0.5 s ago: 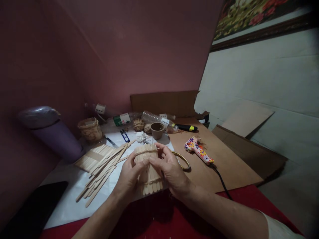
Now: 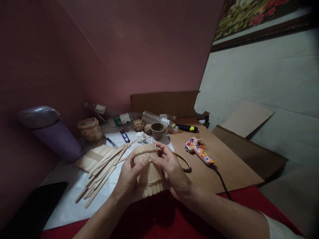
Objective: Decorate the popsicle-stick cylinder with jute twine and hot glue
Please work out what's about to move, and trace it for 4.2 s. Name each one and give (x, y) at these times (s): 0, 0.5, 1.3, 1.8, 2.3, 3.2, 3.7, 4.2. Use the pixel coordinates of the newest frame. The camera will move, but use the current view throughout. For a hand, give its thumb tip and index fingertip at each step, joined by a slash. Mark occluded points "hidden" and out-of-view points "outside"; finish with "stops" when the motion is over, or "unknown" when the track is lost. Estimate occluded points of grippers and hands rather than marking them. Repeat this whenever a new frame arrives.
popsicle-stick cylinder with jute twine bands: (149, 170) (148, 172) (151, 178) (152, 177) (153, 176) (150, 170) (144, 167) (142, 167)
left hand: (150, 158)/(148, 149) (150, 160)/(150, 148) (156, 167)/(157, 153) (158, 167)/(157, 152) (158, 169)/(155, 149) (154, 162)/(154, 148) (142, 154)/(150, 153) (140, 156)/(150, 158)
right hand: (153, 155)/(154, 143) (156, 148)/(157, 135) (156, 171)/(149, 149) (157, 170)/(150, 150) (157, 172)/(150, 149) (165, 133)/(163, 138) (159, 146)/(155, 145) (159, 149)/(155, 146)

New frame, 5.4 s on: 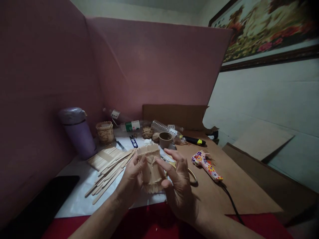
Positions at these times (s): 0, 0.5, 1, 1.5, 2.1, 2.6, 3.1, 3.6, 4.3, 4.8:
popsicle-stick cylinder with jute twine bands: (152, 169) (151, 169) (151, 166) (156, 164) (156, 160) (155, 160) (153, 160) (153, 166) (155, 170) (155, 170)
left hand: (150, 155)/(152, 150) (151, 155)/(152, 150) (155, 161)/(149, 148) (161, 167)/(160, 155) (160, 164)/(160, 153) (158, 164)/(158, 154) (157, 159)/(157, 154) (157, 161)/(158, 155) (161, 163)/(158, 154) (160, 163)/(158, 155)
right hand: (165, 183)/(155, 159) (162, 185)/(153, 161) (148, 175)/(153, 156) (154, 171)/(161, 152) (153, 172)/(157, 154) (150, 172)/(158, 152) (147, 176)/(159, 152) (165, 165)/(161, 154) (165, 165)/(161, 158) (164, 165)/(159, 160)

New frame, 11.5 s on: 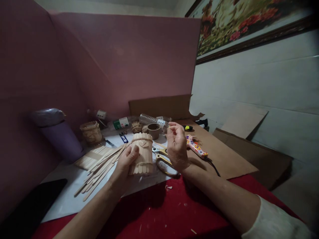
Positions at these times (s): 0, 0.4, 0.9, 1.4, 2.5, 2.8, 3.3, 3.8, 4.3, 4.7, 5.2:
popsicle-stick cylinder with jute twine bands: (141, 154) (141, 154) (140, 155) (140, 155) (136, 151) (136, 150) (128, 146) (105, 142) (110, 143) (120, 146) (135, 151)
left hand: (141, 145)/(143, 148) (143, 147)/(143, 142) (146, 150)/(138, 139) (147, 151)/(140, 139) (141, 146)/(136, 139) (144, 149)/(135, 138) (134, 141)/(127, 137) (103, 131)/(103, 132) (110, 133)/(108, 135) (121, 135)/(121, 135) (138, 146)/(138, 142)
right hand: (170, 130)/(168, 132) (152, 145)/(150, 145) (150, 147)/(148, 147) (151, 148)/(148, 148) (164, 132)/(157, 133) (168, 128)/(161, 131) (170, 124)/(163, 128) (154, 146)/(151, 148) (142, 151)/(141, 154) (141, 135)/(138, 135) (143, 142)/(142, 145)

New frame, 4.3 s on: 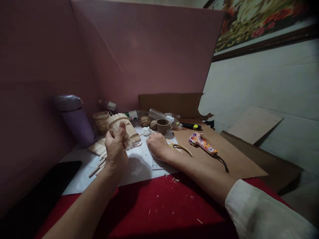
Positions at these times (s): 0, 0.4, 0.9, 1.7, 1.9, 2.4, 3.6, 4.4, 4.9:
popsicle-stick cylinder with jute twine bands: (124, 131) (133, 135) (147, 142) (149, 142) (148, 142) (147, 141) (151, 134) (173, 119) (183, 113)
left hand: (126, 121)/(122, 124) (135, 125)/(134, 125) (151, 137)/(150, 133) (152, 137)/(151, 135) (151, 138)/(150, 137) (147, 139)/(149, 135) (150, 135)/(145, 130) (135, 142)/(137, 140) (132, 144)/(135, 147)
right hand: (150, 143)/(148, 146) (152, 128)/(149, 127) (156, 133)/(154, 137) (161, 129)/(157, 133) (174, 118)/(170, 121) (167, 126)/(164, 126) (146, 147)/(154, 126) (166, 124)/(176, 116) (175, 117)/(186, 111)

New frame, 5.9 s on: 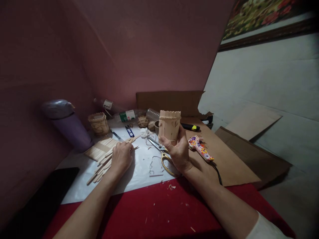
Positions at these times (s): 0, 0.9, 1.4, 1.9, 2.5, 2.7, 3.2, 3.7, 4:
popsicle-stick cylinder with jute twine bands: (169, 127) (146, 143) (144, 141) stops
left hand: (128, 150)/(134, 151) (121, 134)/(122, 135) (124, 145)/(128, 144) (129, 146)/(132, 149) (136, 143)/(135, 144) (139, 144)/(137, 143) (138, 144)/(137, 142) (124, 148)/(127, 150) (126, 151)/(126, 153)
right hand: (162, 137)/(174, 121) (143, 152)/(153, 134) (137, 148)/(150, 133) (139, 149)/(149, 136) (141, 146)/(152, 134) (143, 145)/(152, 135) (142, 146)/(150, 138) (145, 144)/(151, 135) (140, 147)/(149, 136)

